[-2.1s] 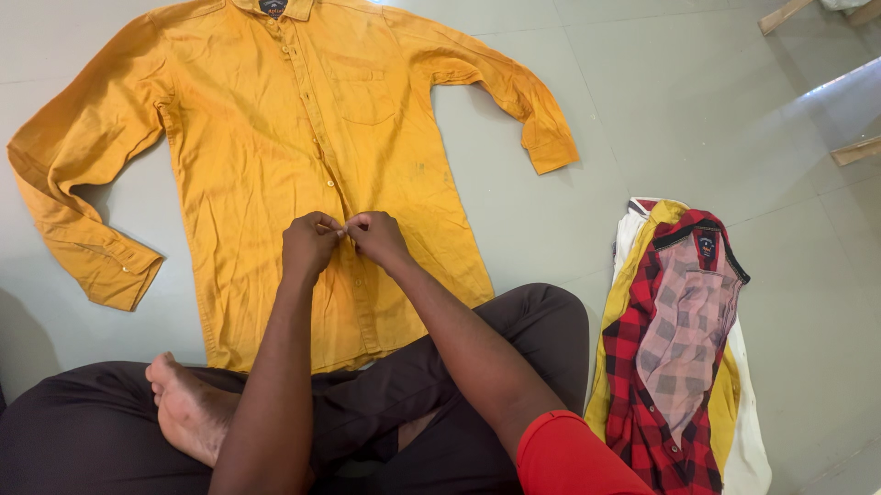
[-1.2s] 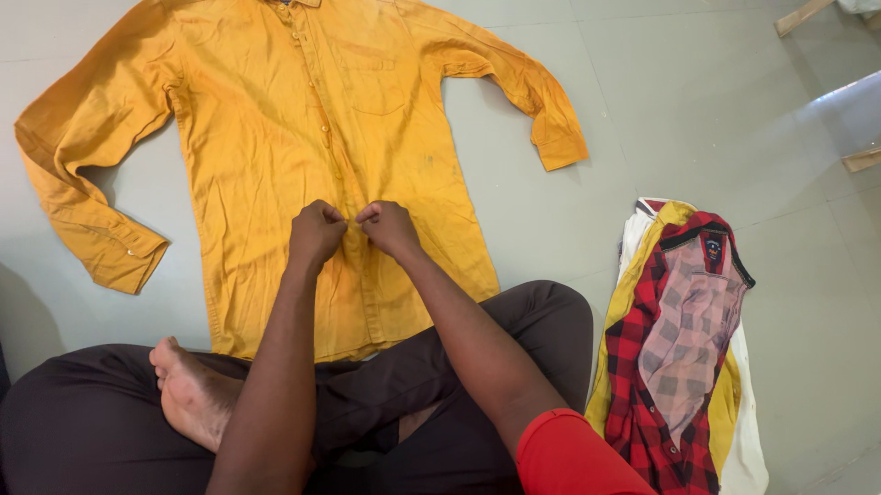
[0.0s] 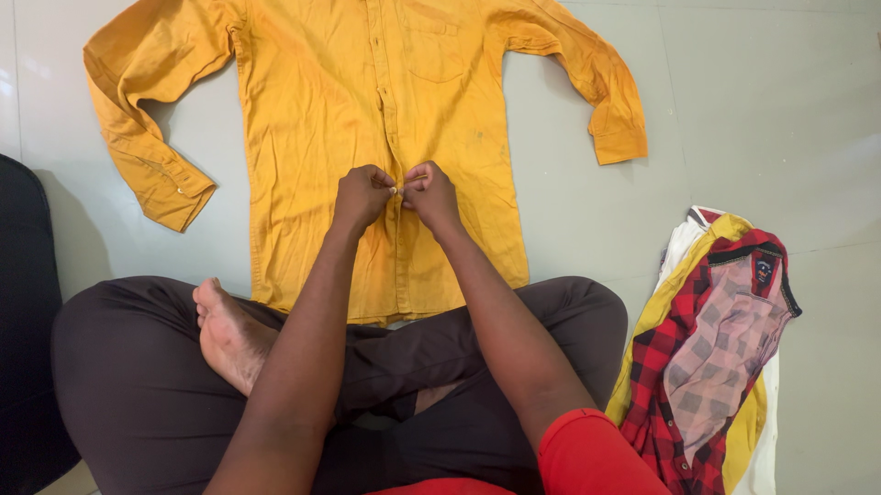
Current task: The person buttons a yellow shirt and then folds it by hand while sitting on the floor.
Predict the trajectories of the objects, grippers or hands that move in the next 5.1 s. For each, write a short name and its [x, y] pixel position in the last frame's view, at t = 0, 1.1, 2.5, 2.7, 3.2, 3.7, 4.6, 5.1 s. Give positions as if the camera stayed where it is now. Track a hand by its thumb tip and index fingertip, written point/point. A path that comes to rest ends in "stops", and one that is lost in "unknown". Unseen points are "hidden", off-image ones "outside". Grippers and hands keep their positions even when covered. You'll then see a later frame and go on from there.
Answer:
yellow long-sleeved button-up shirt: [385, 117] [386, 118] [385, 118] [385, 119] [387, 115] [385, 112] [390, 133] [391, 146]
left hand: [392, 191]/[388, 186] [390, 192]/[387, 187] [389, 181]/[386, 186] [388, 183]/[384, 186] [389, 185]/[384, 183] [388, 183]/[382, 179] [401, 233]/[349, 174] [402, 240]/[342, 177]
right hand: [406, 189]/[409, 177] [404, 189]/[412, 180] [398, 188]/[407, 182] [397, 191]/[400, 186] [398, 192]/[399, 185] [400, 190]/[402, 181] [437, 223]/[470, 160] [435, 203]/[470, 155]

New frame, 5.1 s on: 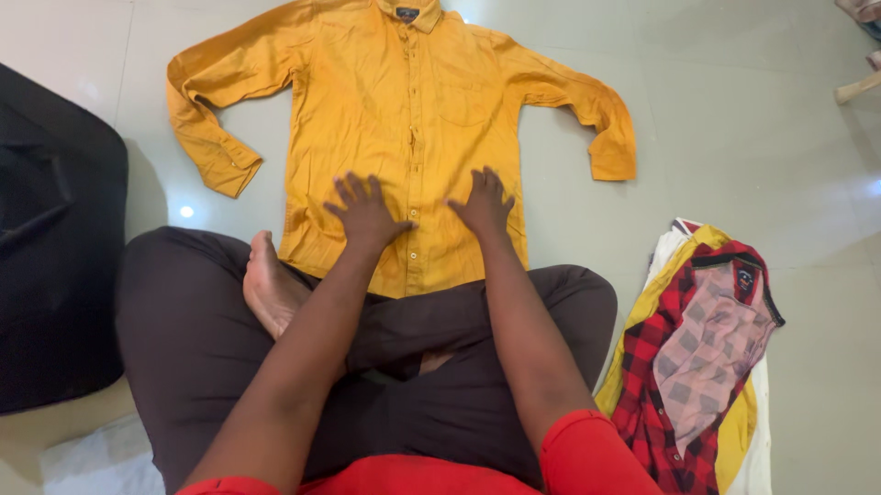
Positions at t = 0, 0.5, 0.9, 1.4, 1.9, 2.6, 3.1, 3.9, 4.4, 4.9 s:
left hand: [416, 227]/[371, 172] [421, 224]/[377, 169] [418, 218]/[385, 172] [393, 165]/[392, 162] [397, 185]/[396, 183] [408, 187]/[403, 185] [410, 184]/[407, 183] stops
right hand: [445, 204]/[477, 167] [435, 194]/[462, 163] [426, 191]/[442, 169] [410, 189]/[402, 170] [409, 189]/[418, 187] [417, 185]/[416, 179] [415, 186]/[414, 185] [416, 177]/[413, 181] stops

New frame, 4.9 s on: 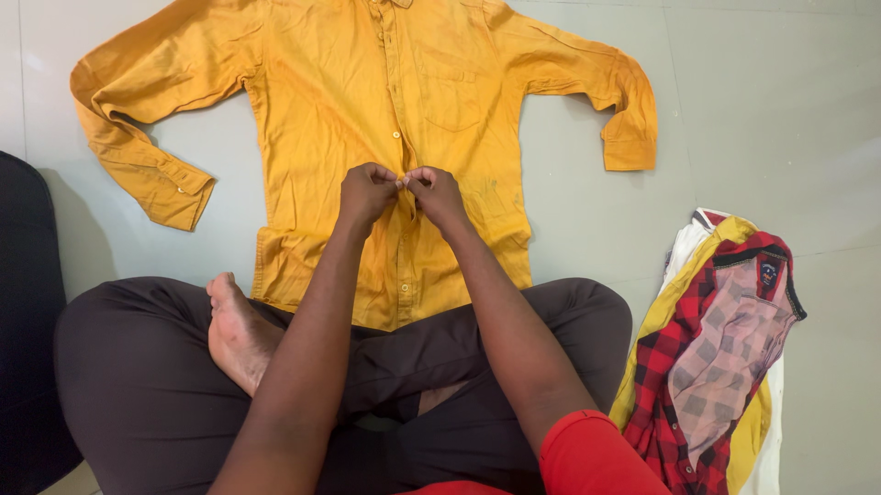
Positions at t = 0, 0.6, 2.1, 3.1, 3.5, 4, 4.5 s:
right hand: [407, 179]/[406, 181] [410, 178]/[411, 179] [408, 184]/[414, 167] stops

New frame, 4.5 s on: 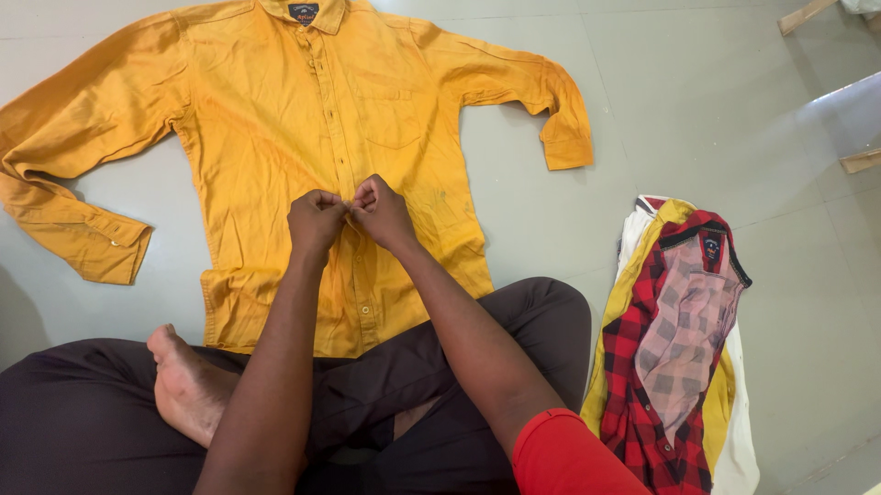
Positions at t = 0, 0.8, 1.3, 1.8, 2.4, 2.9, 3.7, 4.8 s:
yellow long-sleeved button-up shirt: [344, 179] [344, 179] [340, 182] [347, 211] [351, 226] [344, 216] [351, 221] [358, 226]
left hand: [346, 203]/[340, 204] [344, 206]/[339, 202] [343, 206]/[330, 201] [364, 259]/[282, 210] [358, 294]/[283, 231] [369, 263]/[302, 208] [373, 255]/[308, 196] [399, 393]/[388, 350]
right hand: [353, 209]/[360, 198] [354, 209]/[353, 202] [371, 193]/[372, 183] [400, 232]/[444, 169] [408, 264]/[441, 199] [386, 258]/[419, 194] [398, 206]/[438, 166] [391, 208]/[412, 187]

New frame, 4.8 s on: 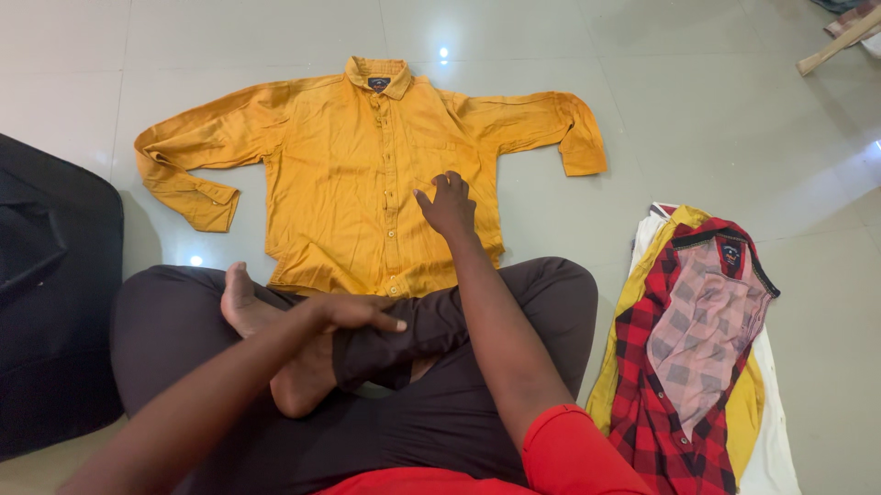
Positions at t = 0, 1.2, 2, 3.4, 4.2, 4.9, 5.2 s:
yellow long-sleeved button-up shirt: [390, 206] [396, 216] [391, 215] [387, 224] stops
left hand: [405, 327]/[402, 306] [405, 260]/[397, 259] [376, 202]/[374, 201] [376, 216]/[377, 212] [382, 214]/[378, 212] stops
right hand: [417, 194]/[436, 182] [418, 195]/[422, 193] [389, 209]/[401, 207] [388, 221]/[394, 206] [393, 209]/[397, 205] [394, 209]/[390, 206] [388, 208]/[387, 211]

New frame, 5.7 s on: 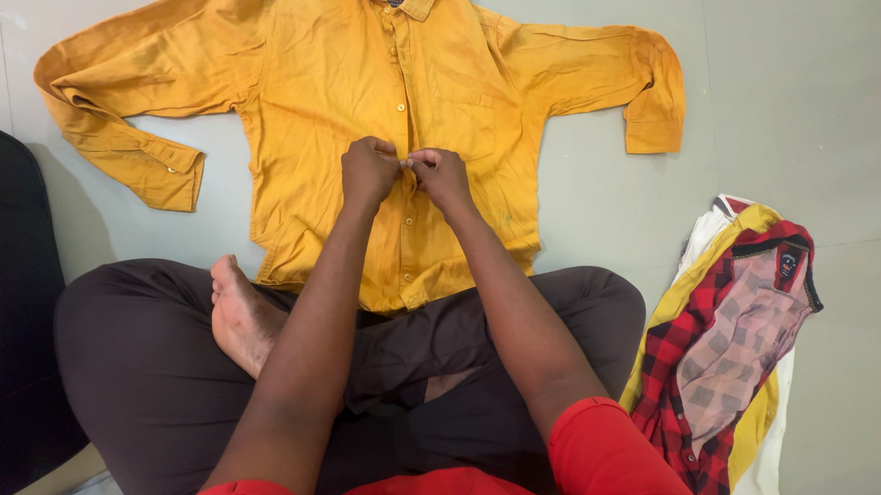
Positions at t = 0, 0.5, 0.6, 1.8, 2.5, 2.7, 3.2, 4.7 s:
right hand: [410, 161]/[408, 160] [410, 160]/[410, 160] [410, 159]/[409, 160] [413, 157]/[419, 149] [415, 158]/[421, 149] [415, 158]/[420, 149] [418, 151]/[420, 146] [409, 159]/[410, 152]

